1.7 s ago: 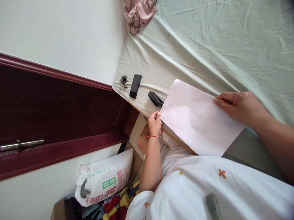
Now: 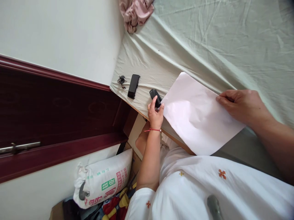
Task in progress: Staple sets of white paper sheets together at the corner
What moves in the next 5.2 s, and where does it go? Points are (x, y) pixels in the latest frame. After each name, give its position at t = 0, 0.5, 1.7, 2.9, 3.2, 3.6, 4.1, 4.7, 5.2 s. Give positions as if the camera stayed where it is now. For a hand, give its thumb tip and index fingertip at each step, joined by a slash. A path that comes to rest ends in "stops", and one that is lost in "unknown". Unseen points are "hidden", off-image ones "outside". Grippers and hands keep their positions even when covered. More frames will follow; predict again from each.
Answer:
stack of white paper sheets: (202, 114) (201, 113) (202, 114) (203, 115) (205, 116) (207, 118) (211, 121) (208, 117) (209, 116)
left hand: (164, 104)/(156, 96) (164, 108)/(158, 100) (162, 110)/(160, 112) (160, 110)/(157, 109) (162, 109)/(159, 109) (161, 109)/(162, 112) (162, 109)/(163, 114) (159, 108)/(161, 110) (159, 109)/(161, 110)
right hand: (220, 100)/(218, 103) (220, 98)/(218, 102) (219, 100)/(218, 104) (219, 102)/(219, 107) (222, 104)/(222, 109) (222, 107)/(223, 112) (222, 111)/(229, 117) (219, 101)/(221, 107) (218, 102)/(221, 107)

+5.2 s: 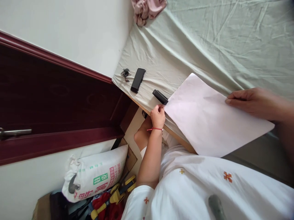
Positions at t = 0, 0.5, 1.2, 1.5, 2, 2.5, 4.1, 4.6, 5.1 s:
stack of white paper sheets: (213, 116) (215, 116) (217, 116) (218, 116) (218, 92) (189, 102) (194, 114) (197, 111) (196, 114)
left hand: (162, 106)/(164, 107) (159, 105)/(160, 103) (165, 106)/(166, 97) (166, 107)/(168, 98) (165, 107)/(166, 97) (145, 116)/(159, 111) (165, 114)/(164, 112) (164, 113)/(166, 112) (166, 114)/(167, 113)
right hand: (225, 103)/(226, 108) (227, 101)/(229, 105) (227, 100)/(229, 104) (228, 100)/(229, 105) (243, 89)/(241, 91) (218, 108)/(217, 111) (214, 112)/(218, 115) (219, 108)/(222, 112) unknown

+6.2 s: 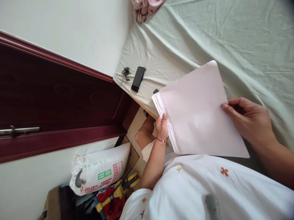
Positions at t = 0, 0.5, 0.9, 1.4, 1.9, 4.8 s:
stack of white paper sheets: (198, 112) (199, 115) (198, 115) (169, 104) (188, 95) (204, 99)
left hand: (165, 113)/(169, 113) (166, 115)/(170, 121) (170, 116)/(170, 123) (147, 112)/(151, 109) (165, 113)/(163, 109) (159, 116)/(162, 114)
right hand: (222, 106)/(223, 108) (221, 106)/(221, 109) (221, 107)/(222, 110) (219, 108)/(216, 115) (249, 100)/(212, 107) (216, 115)/(221, 114)

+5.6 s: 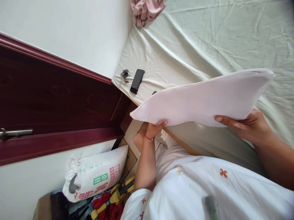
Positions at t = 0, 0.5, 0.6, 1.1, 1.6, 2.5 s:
stack of white paper sheets: (202, 101) (186, 108) (187, 116) (200, 116) (205, 121) (205, 121)
left hand: (166, 121)/(163, 115) (154, 118)/(156, 119) (155, 120)/(153, 125) (173, 111)/(170, 116) (170, 114)/(167, 113) (159, 106)/(162, 110)
right hand: (216, 120)/(221, 124) (218, 110)/(228, 89) (220, 108)/(245, 79) (223, 107)/(221, 109) (225, 109)/(223, 114) (225, 108)/(223, 112)

